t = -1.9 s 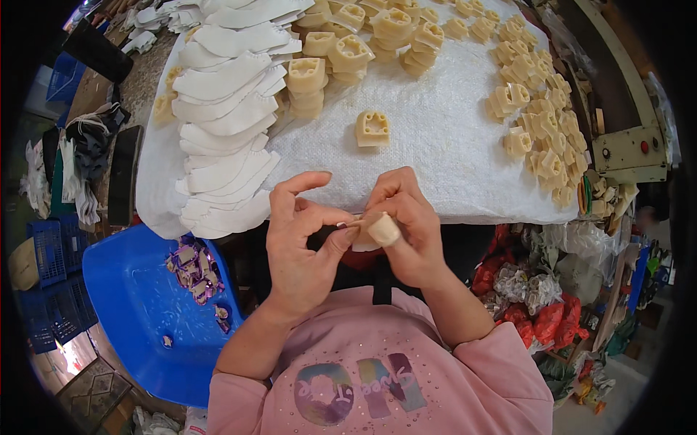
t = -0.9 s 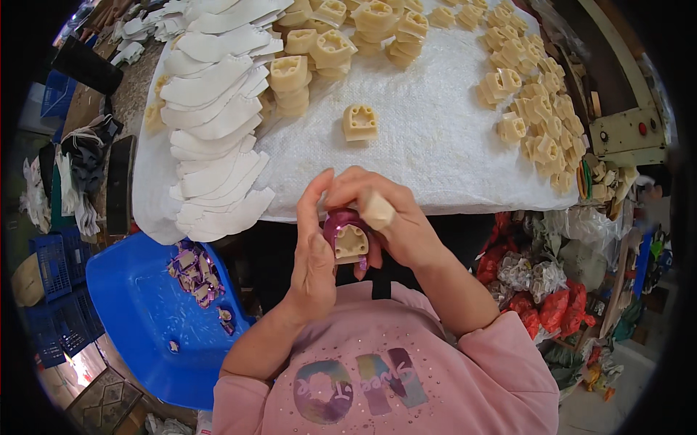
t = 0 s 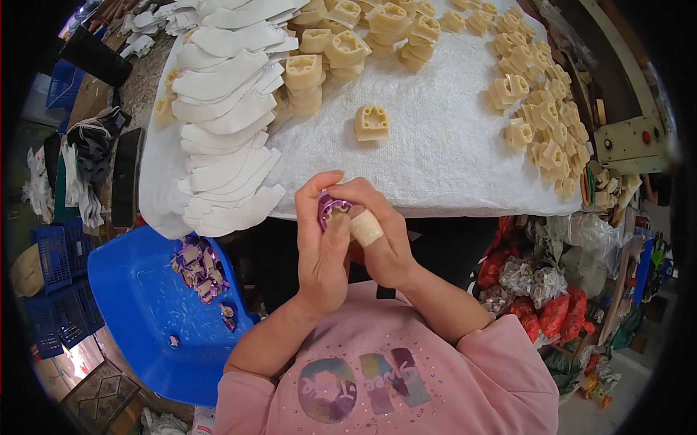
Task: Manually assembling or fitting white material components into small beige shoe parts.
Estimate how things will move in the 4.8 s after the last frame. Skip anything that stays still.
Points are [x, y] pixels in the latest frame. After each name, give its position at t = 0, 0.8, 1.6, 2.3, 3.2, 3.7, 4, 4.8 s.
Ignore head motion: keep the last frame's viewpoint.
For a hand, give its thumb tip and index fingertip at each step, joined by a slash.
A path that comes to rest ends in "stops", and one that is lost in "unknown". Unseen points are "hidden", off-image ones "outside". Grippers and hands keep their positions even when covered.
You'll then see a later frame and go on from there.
beige heel block with purple foil cover: [337, 215] [346, 229] [352, 223] [341, 215] [180, 260] hidden hidden hidden
white strip with purple foil face: [244, 215] [244, 215] [244, 215] [244, 215] [244, 215] [222, 218] [214, 213] [216, 210]
left hand: [334, 212]/[322, 169] [344, 243]/[330, 199] [377, 225]/[339, 207] [350, 224]/[341, 225] [182, 270]/[178, 262] [257, 260]/[254, 250] [291, 238]/[276, 210] [292, 235]/[258, 198]
right hand: [350, 219]/[329, 187] [362, 196]/[353, 208] [365, 199]/[345, 195] [356, 221]/[336, 192] [296, 217]/[276, 207] [273, 198]/[262, 192] [266, 195]/[262, 192] [267, 198]/[253, 186]

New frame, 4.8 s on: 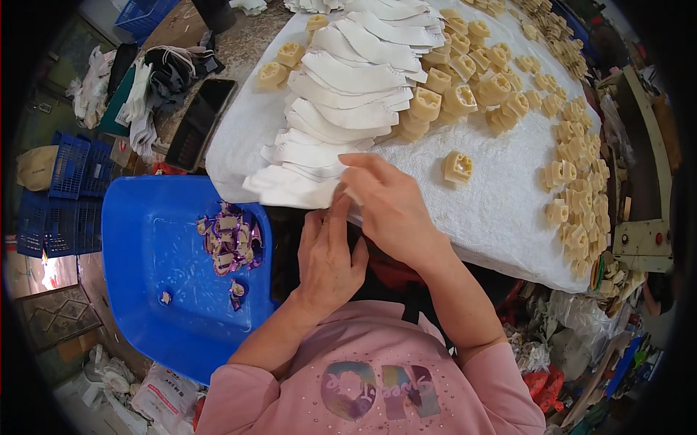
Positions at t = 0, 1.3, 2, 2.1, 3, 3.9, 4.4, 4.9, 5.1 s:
beige plastic heel block: [458, 167] hidden [444, 234] [437, 242] [426, 230] [431, 257] [402, 220] [425, 252] [428, 251]
white strip with purple foil face: [298, 190] [422, 172] [397, 207] [393, 212] [398, 226] [411, 251] [408, 207] [431, 241] [431, 242]
left hand: [356, 239]/[344, 195] [431, 172]/[449, 160] [406, 215]/[427, 196] [406, 223]/[428, 203] [398, 227]/[407, 218] [425, 250]/[417, 245] [387, 235]/[401, 232] [404, 261]/[417, 258] [412, 262]/[421, 255]
right hand: [356, 198]/[350, 182] [464, 185]/[462, 163] [441, 237]/[468, 223] [438, 240]/[464, 231] [432, 250]/[438, 239] [421, 260]/[427, 252] [414, 264]/[437, 236] [459, 244]/[440, 237] [457, 255]/[440, 242]

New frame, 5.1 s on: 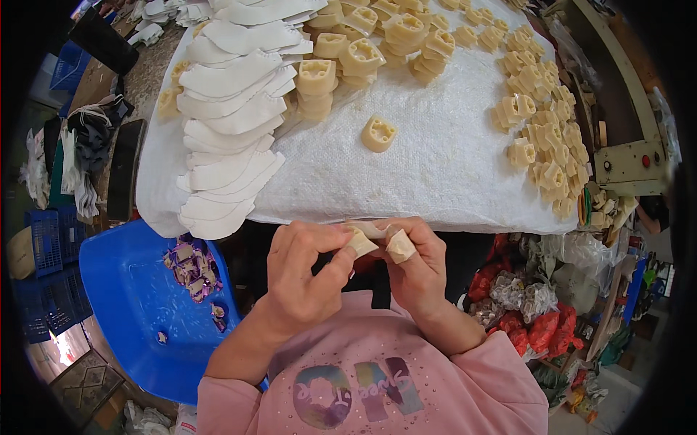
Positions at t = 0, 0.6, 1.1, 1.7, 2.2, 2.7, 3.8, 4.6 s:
beige plastic heel block: [358, 243] [359, 251] [362, 235] [366, 231] [375, 230] [358, 241] [350, 227] [358, 233]
white strip with purple foil face: [366, 228] [370, 244] [364, 225] [352, 229] [358, 231] [354, 220] [336, 212] [348, 252]
left hand: [347, 257]/[349, 250] [349, 258]/[342, 259] [350, 241]/[347, 236] [366, 234]/[360, 227] [366, 254]/[368, 248] [347, 238]/[358, 198] [330, 229]/[343, 175] [363, 245]/[354, 204]
right hand: [398, 237]/[375, 226] [370, 238]/[359, 214] [372, 214]/[360, 182] [373, 228]/[374, 219] [381, 239]/[372, 192] [365, 245]/[371, 209] [369, 228]/[347, 195] [394, 196]/[377, 203]

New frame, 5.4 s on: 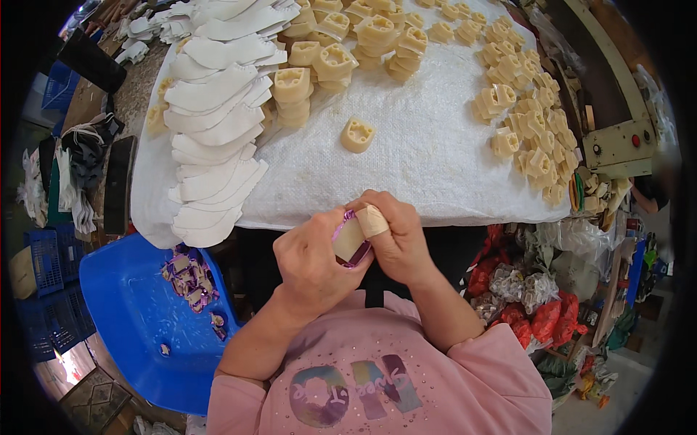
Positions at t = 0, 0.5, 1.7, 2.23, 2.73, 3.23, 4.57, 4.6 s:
beige plastic heel block: [350, 238] [341, 229] [177, 287] hidden hidden hidden hidden hidden
white strip with purple foil face: [355, 257] [349, 247] [170, 288] hidden hidden hidden hidden hidden
beige plastic heel block: [357, 135] [357, 135] [357, 135] [357, 135] [357, 135] [357, 135] [395, 147] [397, 154]
white strip with purple foil face: hidden hidden hidden hidden [194, 89] [218, 88] [298, 197] [299, 198]
left hand: [368, 237]/[349, 212] [358, 218]/[329, 208] [183, 289]/[161, 280] [224, 201]/[213, 173] [218, 155]/[217, 125] [214, 161]/[218, 137] [274, 193]/[302, 182] [276, 193]/[304, 183]
right hand: [356, 215]/[345, 215] [353, 212]/[337, 200] outside [278, 96]/[269, 73] [215, 84]/[182, 83] [255, 79]/[229, 74] [399, 165]/[402, 140] [401, 168]/[405, 142]

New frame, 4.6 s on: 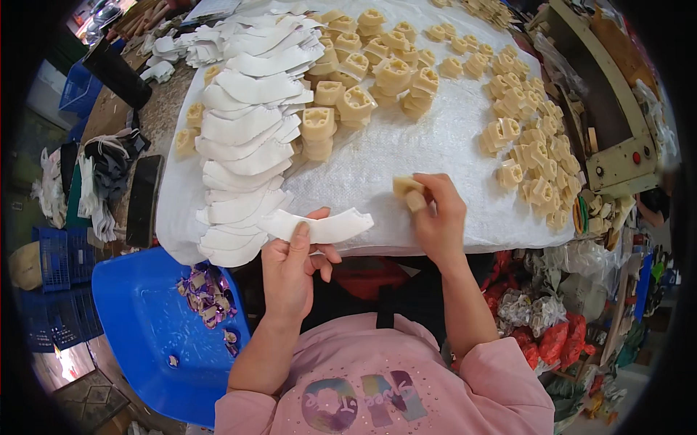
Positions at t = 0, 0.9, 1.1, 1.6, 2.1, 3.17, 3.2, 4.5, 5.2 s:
beige plastic heel block: [406, 188] [355, 262] [351, 258] [349, 246] [356, 240] [321, 239] [325, 241] [367, 274] [360, 245]
white strip with purple foil face: [318, 228] [317, 250] [315, 249] [327, 248] [343, 248] [338, 217] [343, 220] [373, 263] [345, 245]
left hand: [299, 224]/[323, 215] [325, 249]/[352, 230] [323, 250]/[346, 229] [324, 251]/[329, 239] [339, 257]/[342, 240] [320, 253]/[318, 252] [320, 255]/[319, 255] [356, 277]/[354, 282] [357, 249]/[353, 239]
right hand: [410, 201]/[413, 177] [359, 262]/[366, 252] [356, 254]/[362, 248] [366, 258]/[359, 250] [365, 252]/[361, 240] [362, 293]/[366, 259] [365, 292]/[371, 260] [373, 275]/[361, 237] [367, 244]/[365, 231]

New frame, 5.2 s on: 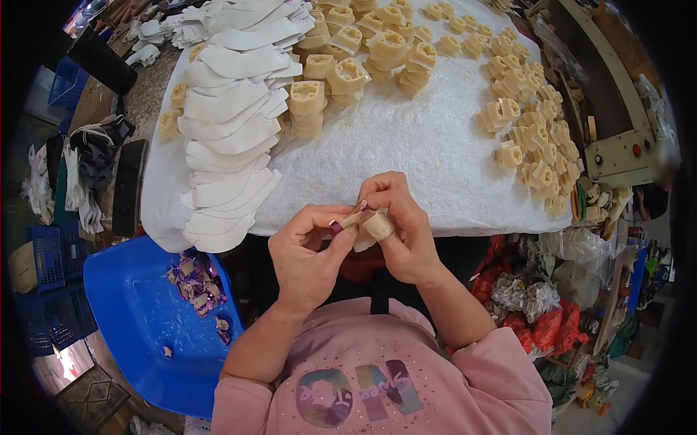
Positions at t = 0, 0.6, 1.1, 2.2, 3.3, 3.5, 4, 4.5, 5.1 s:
beige plastic heel block: [355, 226] [359, 224] [356, 246] [345, 231] [357, 234] [364, 241] [352, 234] [335, 229] [301, 231]
white strip with purple foil face: [339, 226] [373, 230] [346, 232] [332, 222] [355, 252] [363, 261] [363, 249] [346, 225] [301, 223]
left hand: [353, 230]/[348, 219] [359, 238]/[351, 230] [348, 239]/[359, 193] [335, 224]/[330, 182] [354, 248]/[362, 210] [371, 247]/[354, 216] [372, 233]/[337, 214] [349, 234]/[338, 222] [303, 244]/[295, 233]
right hand: [363, 225]/[361, 211] [402, 227]/[386, 198] [357, 259]/[358, 219] [356, 237]/[334, 208] [368, 220]/[363, 217] [383, 215]/[363, 216] [378, 206]/[350, 205] [364, 230]/[343, 202] [305, 239]/[307, 212]

